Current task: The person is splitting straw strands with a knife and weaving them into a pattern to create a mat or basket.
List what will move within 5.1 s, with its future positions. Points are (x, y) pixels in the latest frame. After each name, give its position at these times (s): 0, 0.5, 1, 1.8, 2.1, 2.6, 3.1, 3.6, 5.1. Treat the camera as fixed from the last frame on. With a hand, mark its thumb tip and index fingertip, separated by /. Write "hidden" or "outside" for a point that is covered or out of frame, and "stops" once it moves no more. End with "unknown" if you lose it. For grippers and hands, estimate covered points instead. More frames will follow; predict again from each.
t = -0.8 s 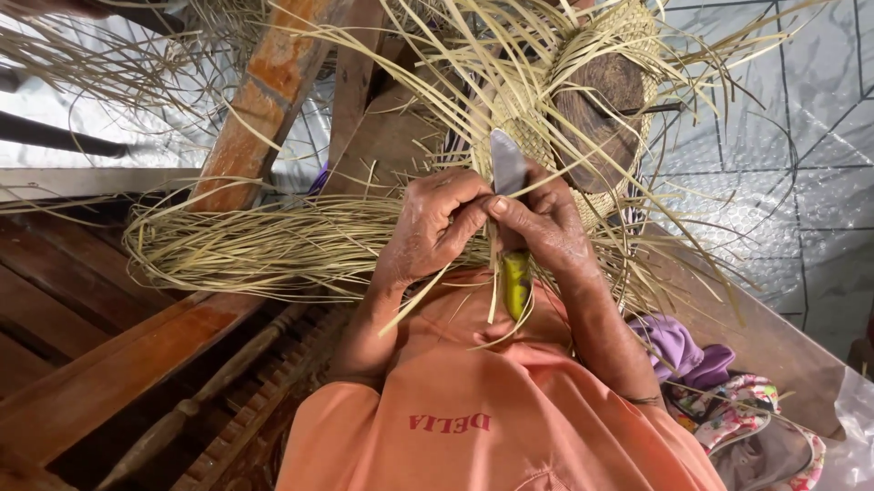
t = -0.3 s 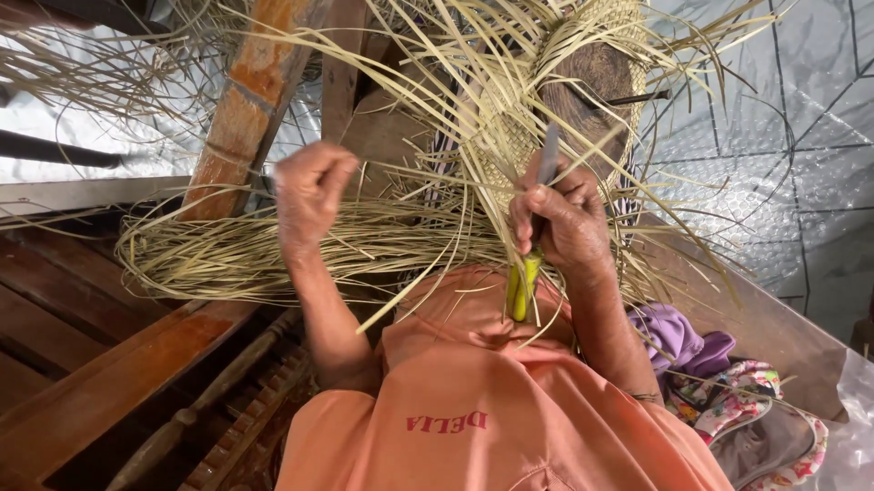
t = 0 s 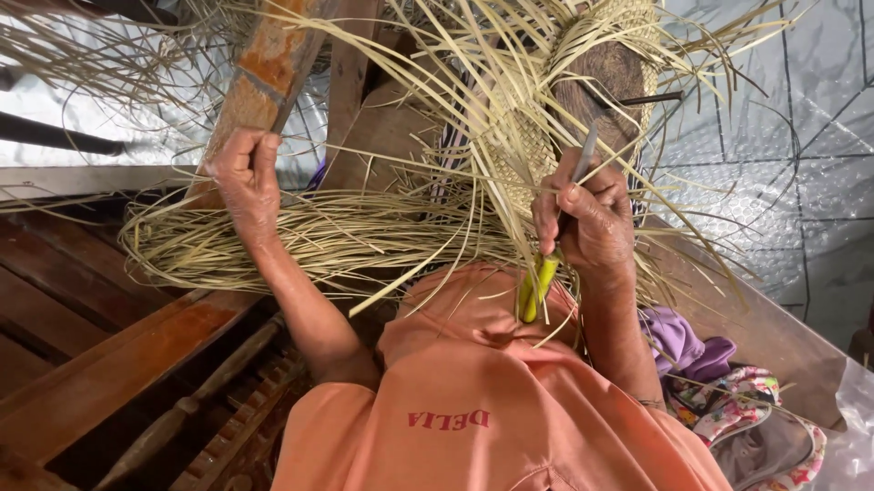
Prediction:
knife with yellow-green handle: (560, 225) (508, 220) (512, 219) (542, 221) (533, 214) (517, 219) (528, 222) (527, 230) (525, 220)
long single straw strand: (563, 188) (502, 189) (498, 188) (541, 189) (528, 178) (508, 184) (528, 189) (526, 199) (518, 188)
left hand: (274, 132)/(284, 146) (441, 181)/(453, 182) (479, 196)/(485, 187) (298, 123)/(305, 140) (394, 145)/(398, 120) (495, 189)/(499, 187) (386, 140)/(385, 151) (278, 124)/(279, 131) (461, 199)/(461, 194)
right hand: (567, 190)/(562, 196) (490, 207)/(497, 173) (497, 194)/(503, 190) (548, 191)/(546, 194) (530, 183)/(536, 185) (513, 194)/(548, 213) (532, 193)/(529, 196) (525, 208)/(537, 216) (540, 182)/(533, 202)

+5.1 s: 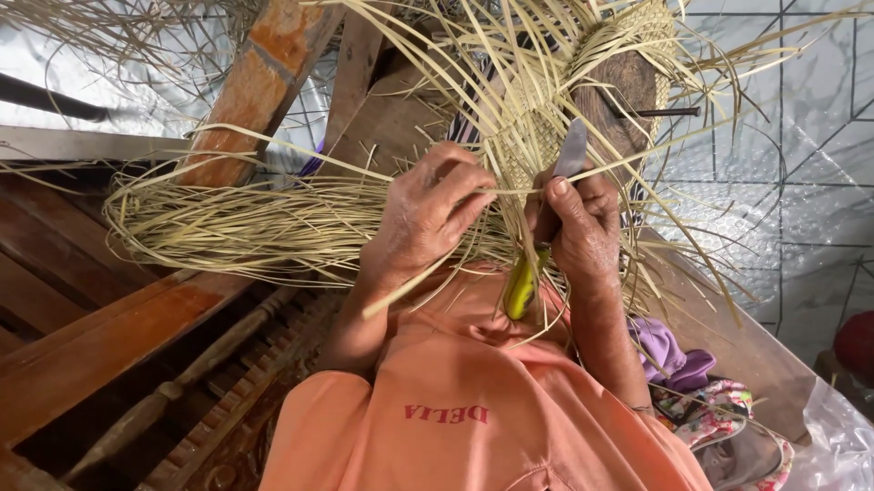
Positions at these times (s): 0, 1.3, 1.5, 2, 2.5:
long single straw strand: (546, 185) (561, 190) (566, 192) (544, 191) (527, 185)
left hand: (492, 190)/(493, 185) (365, 123)/(368, 140) (300, 104)/(311, 123) (527, 188)/(536, 180) (482, 159)/(477, 164)
right hand: (566, 182)/(555, 202) (569, 191)/(562, 198) (578, 193)/(568, 198) (556, 196)/(552, 193) (537, 201)/(559, 218)

